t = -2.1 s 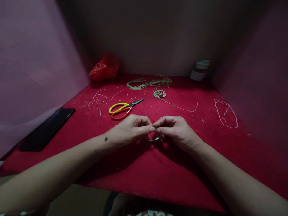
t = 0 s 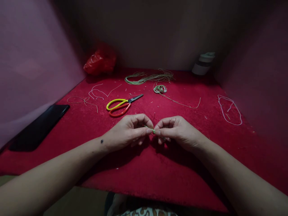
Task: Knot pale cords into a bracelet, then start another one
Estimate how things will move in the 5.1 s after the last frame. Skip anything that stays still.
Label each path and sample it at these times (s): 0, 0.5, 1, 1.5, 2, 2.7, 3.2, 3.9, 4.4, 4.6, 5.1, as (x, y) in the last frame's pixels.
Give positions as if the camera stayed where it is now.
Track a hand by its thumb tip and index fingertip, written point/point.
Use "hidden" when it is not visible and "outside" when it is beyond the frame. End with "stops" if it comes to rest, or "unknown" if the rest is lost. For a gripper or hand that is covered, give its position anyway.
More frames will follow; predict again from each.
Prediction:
pale green knotted cord bracelet: (153, 131) (152, 131) (152, 132) (153, 129) (156, 125) (153, 130) (155, 125) (167, 113) (170, 110) (169, 112) (167, 114)
scissors with yellow and red handles: (125, 103) (125, 103) (125, 103) (125, 103) (125, 103) (125, 103) (123, 103) (134, 108) (143, 125) stops
left hand: (153, 129)/(152, 129) (150, 131)/(151, 128) (151, 131)/(151, 128) (145, 123)/(145, 121) (152, 127)/(147, 126) (146, 127)/(148, 130) (124, 105)/(124, 103) (135, 121)/(131, 121) (137, 131)/(136, 133) stops
right hand: (155, 132)/(155, 135) (156, 136)/(157, 135) (153, 130)/(154, 132) (154, 128)/(157, 134) (156, 122)/(159, 128) (151, 128)/(149, 130) (153, 123)/(155, 127) (170, 108)/(168, 110) (172, 107)/(171, 106) (171, 109)/(168, 108) (166, 112)/(166, 111)

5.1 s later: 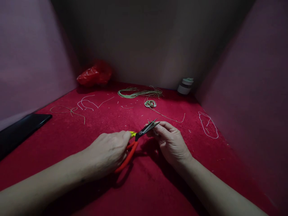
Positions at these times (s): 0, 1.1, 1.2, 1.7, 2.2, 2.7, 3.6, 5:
pale green knotted cord bracelet: (155, 128) (155, 130) (154, 131) (151, 136) (145, 142) (140, 140) (141, 144) (142, 146)
scissors with yellow and red handles: (133, 139) (132, 137) (126, 126) (114, 117) (111, 119) stops
left hand: (127, 147)/(126, 148) (127, 146)/(124, 146) (123, 137)/(118, 137) (119, 121)/(114, 121) (143, 139)/(139, 144) (137, 136)/(133, 141) (139, 145)/(136, 143) (140, 147)/(139, 147)
right hand: (155, 126)/(154, 125) (155, 125)/(155, 126) (155, 126)/(153, 127) (157, 122)/(145, 130) (149, 130)/(141, 136) (144, 143)/(142, 136) (148, 145)/(143, 136) (146, 144)/(142, 139)

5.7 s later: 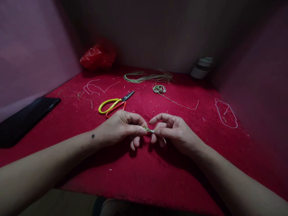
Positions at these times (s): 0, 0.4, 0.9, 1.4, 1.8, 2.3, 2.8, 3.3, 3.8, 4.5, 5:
pale green knotted cord bracelet: (150, 131) (150, 130) (152, 128) (150, 124) (149, 126) (147, 132) (150, 131) stops
left hand: (149, 132)/(148, 133) (149, 132)/(149, 133) (146, 124)/(146, 129) (144, 116)/(146, 124) (145, 120)/(148, 125) (146, 132)/(151, 126) (150, 134)/(148, 136) (148, 127)/(147, 133) (149, 128)/(146, 133) (148, 130)/(148, 130) (149, 129)/(148, 130)
right hand: (155, 132)/(151, 124) (155, 131)/(151, 122) (156, 126)/(151, 120) (155, 129)/(149, 121) (154, 123)/(152, 124) (149, 130)/(153, 136) (151, 126)/(153, 132) (151, 126)/(153, 131) (146, 130)/(149, 139) (151, 127)/(150, 136) (148, 129)/(151, 137)

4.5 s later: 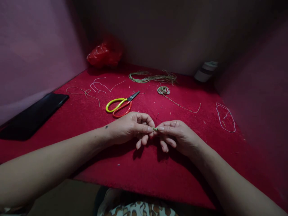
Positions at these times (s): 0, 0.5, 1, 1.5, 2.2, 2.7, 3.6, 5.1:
left hand: (154, 130)/(154, 131) (155, 130)/(154, 131) (156, 130)/(154, 131) (157, 130)/(155, 131) (156, 131)/(156, 133) (156, 137)/(153, 137) (152, 129)/(154, 135) (155, 131)/(152, 137)
right hand: (158, 129)/(155, 136) (154, 130)/(156, 137) (154, 129)/(156, 136) (158, 127)/(159, 136) (155, 126)/(156, 137) (154, 127)/(157, 141) (156, 128)/(156, 140) (153, 134)/(156, 145)

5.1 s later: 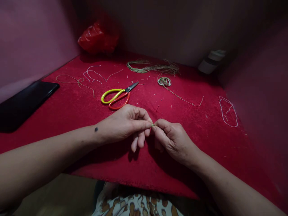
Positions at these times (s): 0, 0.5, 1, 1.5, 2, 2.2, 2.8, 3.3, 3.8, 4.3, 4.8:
left hand: (154, 125)/(151, 131) (154, 127)/(151, 132) (157, 130)/(152, 136) (157, 133)/(152, 137) (153, 127)/(152, 134) (154, 127)/(153, 134) (155, 131)/(153, 132) (154, 127)/(153, 127) (155, 129)/(153, 129) (149, 121)/(148, 121) (150, 122)/(150, 121)
right hand: (153, 127)/(155, 139) (153, 129)/(155, 141) (153, 133)/(153, 143) (154, 135)/(152, 143) (159, 130)/(156, 136) (158, 131)/(156, 136) (156, 131)/(156, 136) (157, 129)/(156, 133) (155, 131)/(156, 131) (159, 127)/(153, 119) (160, 126)/(154, 118)

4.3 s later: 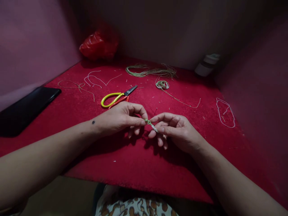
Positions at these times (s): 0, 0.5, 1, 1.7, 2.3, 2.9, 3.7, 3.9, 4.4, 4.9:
pale green knotted cord bracelet: (152, 125) (151, 124) (150, 126) (152, 129) (153, 131) (156, 132) (156, 133) (154, 130) (155, 125) (155, 126)
left hand: (148, 123)/(146, 123) (148, 125)/(148, 124) (148, 125)/(148, 125) (150, 130)/(154, 128) (152, 124)/(153, 126) (156, 138)/(156, 138) (155, 137)/(153, 139) (154, 136)/(156, 134) (152, 131)/(154, 129) (152, 130)/(153, 130)
right hand: (157, 129)/(151, 121) (157, 128)/(152, 120) (153, 130)/(152, 133) (159, 133)/(160, 137) (161, 133)/(161, 137) (162, 133)/(161, 137) (162, 134)/(162, 139) (164, 129)/(164, 134) (165, 122)/(165, 127) (165, 121)/(165, 127)

